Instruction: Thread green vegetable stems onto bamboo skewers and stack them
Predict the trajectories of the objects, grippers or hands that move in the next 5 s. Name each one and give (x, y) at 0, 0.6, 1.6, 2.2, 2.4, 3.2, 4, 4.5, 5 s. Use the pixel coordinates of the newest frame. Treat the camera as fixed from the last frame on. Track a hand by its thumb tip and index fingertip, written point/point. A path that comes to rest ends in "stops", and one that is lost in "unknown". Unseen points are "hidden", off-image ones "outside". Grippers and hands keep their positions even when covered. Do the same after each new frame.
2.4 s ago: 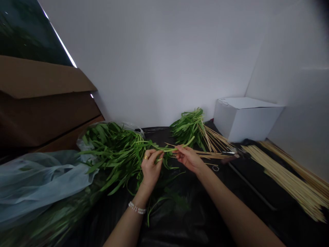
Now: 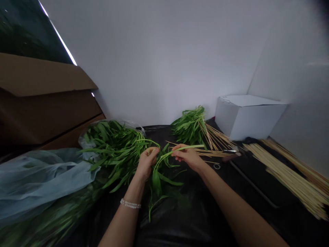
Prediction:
leafy green vegetable stem: (163, 157) (164, 160) (147, 166) (146, 175) (143, 202) (154, 177) (150, 185) (158, 172) (154, 193)
short green stem piece: hidden hidden (190, 141) (187, 150) (186, 150) (186, 149) (183, 151) hidden hidden
left hand: (159, 148)/(159, 150) (166, 160)/(168, 165) (140, 150)/(138, 153) (165, 167)/(169, 159) (157, 214)/(167, 218) (171, 163)/(169, 163) (169, 179)/(165, 176) (167, 148)/(170, 151) (123, 219)/(132, 214)
right hand: (173, 152)/(173, 151) (171, 155)/(171, 153) (192, 134)/(190, 141) (180, 146)/(179, 150) (180, 147)/(180, 152) (180, 148)/(180, 151) (177, 150)/(180, 153) (170, 156)/(168, 146) (172, 155)/(171, 152)

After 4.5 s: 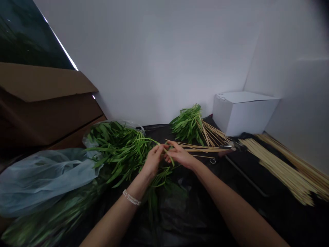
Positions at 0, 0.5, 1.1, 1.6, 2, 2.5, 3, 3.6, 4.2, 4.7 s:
leafy green vegetable stem: (157, 168) (152, 186) (152, 186) hidden hidden hidden hidden hidden hidden hidden
leafy green vegetable stem: hidden hidden (150, 137) (171, 147) (178, 141) (170, 147) (167, 149) (165, 151) (166, 152) (165, 156)
left hand: (164, 144)/(167, 148) (125, 207)/(132, 204) (161, 138)/(159, 137) (170, 154)/(171, 156) (162, 145)/(164, 148) (167, 153)/(168, 153) (165, 156)/(165, 156) (158, 155)/(158, 156) (150, 147)/(149, 149) (166, 158)/(167, 161)
right hand: (167, 152)/(166, 143) (170, 151)/(169, 149) (172, 145)/(171, 146) (174, 146)/(172, 143) (184, 134)/(184, 134) (175, 142)/(174, 141) (173, 145)/(171, 143) (169, 148)/(169, 146) (176, 142)/(176, 143) (169, 147)/(169, 147)

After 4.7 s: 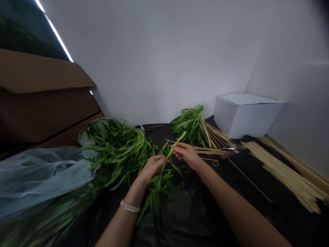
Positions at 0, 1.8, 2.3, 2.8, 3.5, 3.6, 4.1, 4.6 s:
bunch of leafy greens: (123, 151) (122, 149) (113, 134) (118, 144) (127, 163) stops
left hand: (169, 159)/(169, 163) (142, 150)/(137, 137) (130, 128)/(130, 115) unknown
right hand: (172, 148)/(171, 148) (182, 148)/(180, 146) (182, 147)/(181, 145) (183, 148)/(181, 146) (176, 145)/(175, 148) (176, 144)/(176, 146) (183, 141)/(180, 141) (179, 143)/(177, 143)

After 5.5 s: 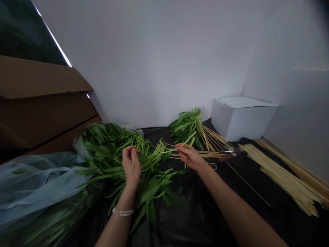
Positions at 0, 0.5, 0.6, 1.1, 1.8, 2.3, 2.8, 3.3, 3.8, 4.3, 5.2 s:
handful of green stem pieces: (188, 154) (187, 154) (187, 154) (183, 156) (181, 157) (188, 153) (187, 154) (182, 157) (182, 158) (195, 152) (187, 155)
leafy green vegetable stem: (162, 152) (164, 147) (164, 147) (165, 154) (162, 157) (131, 167) (136, 168) hidden hidden hidden hidden
leafy green vegetable stem: hidden hidden hidden hidden hidden hidden hidden (155, 151) (164, 158) (167, 140) (164, 151)
left hand: (133, 149)/(134, 148) (145, 151)/(144, 149) (153, 153)/(149, 150) (161, 160)/(163, 155) (158, 160)/(161, 160) (130, 147)/(131, 148) (148, 163)/(146, 164) (153, 155)/(154, 151) (162, 162)/(167, 156) (139, 150)/(138, 148) (157, 156)/(159, 153)
right hand: (179, 147)/(176, 146) (177, 149)/(175, 147) (177, 150)/(175, 147) (172, 154)/(169, 152) (170, 154)/(167, 154) (184, 139)/(182, 148) (178, 145)/(176, 150) (171, 154)/(169, 154) (172, 151)/(172, 151) (189, 139)/(188, 137) (174, 149)/(172, 146)

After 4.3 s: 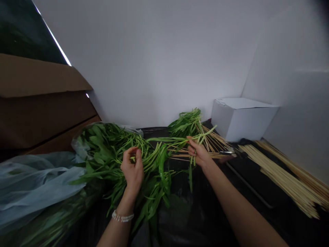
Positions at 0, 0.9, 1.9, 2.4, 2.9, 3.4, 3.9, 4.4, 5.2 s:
handful of green stem pieces: (194, 152) (186, 155) (185, 156) (184, 156) (188, 155) (183, 158) (183, 158) (188, 154) (180, 156)
leafy green vegetable stem: (167, 141) (164, 152) (163, 154) (160, 154) (136, 156) (158, 161) (158, 161) (128, 158) (158, 162)
left hand: (138, 151)/(137, 148) (157, 157)/(159, 154) (156, 160)/(159, 158) (153, 158)/(154, 158) (135, 153)/(137, 151) (161, 161)/(161, 160) (157, 161)/(159, 160) (137, 152)/(138, 151) (162, 160)/(165, 155)
right hand: (188, 140)/(188, 138) (174, 150)/(171, 147) (173, 148)/(171, 150) (172, 149)/(171, 150) (179, 144)/(179, 148) (170, 150)/(172, 155) (170, 150)/(173, 156) (177, 145)/(178, 149) (165, 157)/(164, 157)

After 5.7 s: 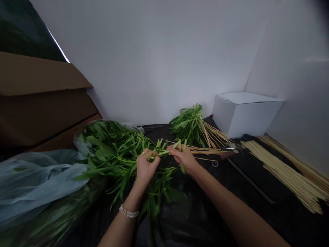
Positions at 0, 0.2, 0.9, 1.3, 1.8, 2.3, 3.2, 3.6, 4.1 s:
handful of green stem pieces: (182, 155) (181, 156) (181, 154) (200, 147) (195, 150) (194, 152) (190, 155) (191, 154) (194, 153)
leafy green vegetable stem: (157, 155) (156, 152) (161, 151) (125, 152) (104, 160) (161, 192) stops
leafy green vegetable stem: hidden hidden hidden hidden hidden (150, 155) (174, 146) (173, 150) (172, 149)
left hand: (156, 156)/(159, 157) (153, 153)/(156, 156) (159, 150)/(161, 153) (132, 141)/(133, 141) (123, 138)/(128, 138) (153, 155)/(154, 156) (174, 149)/(175, 149) (157, 149)/(160, 144) (156, 159)/(158, 156)
right hand: (168, 148)/(168, 150) (170, 146)/(167, 149) (176, 140)/(174, 145) (196, 134)/(196, 140) (194, 137)/(194, 140) (189, 139)/(189, 143) (179, 147)/(179, 147) (184, 142)/(184, 144) (185, 142)/(186, 144)

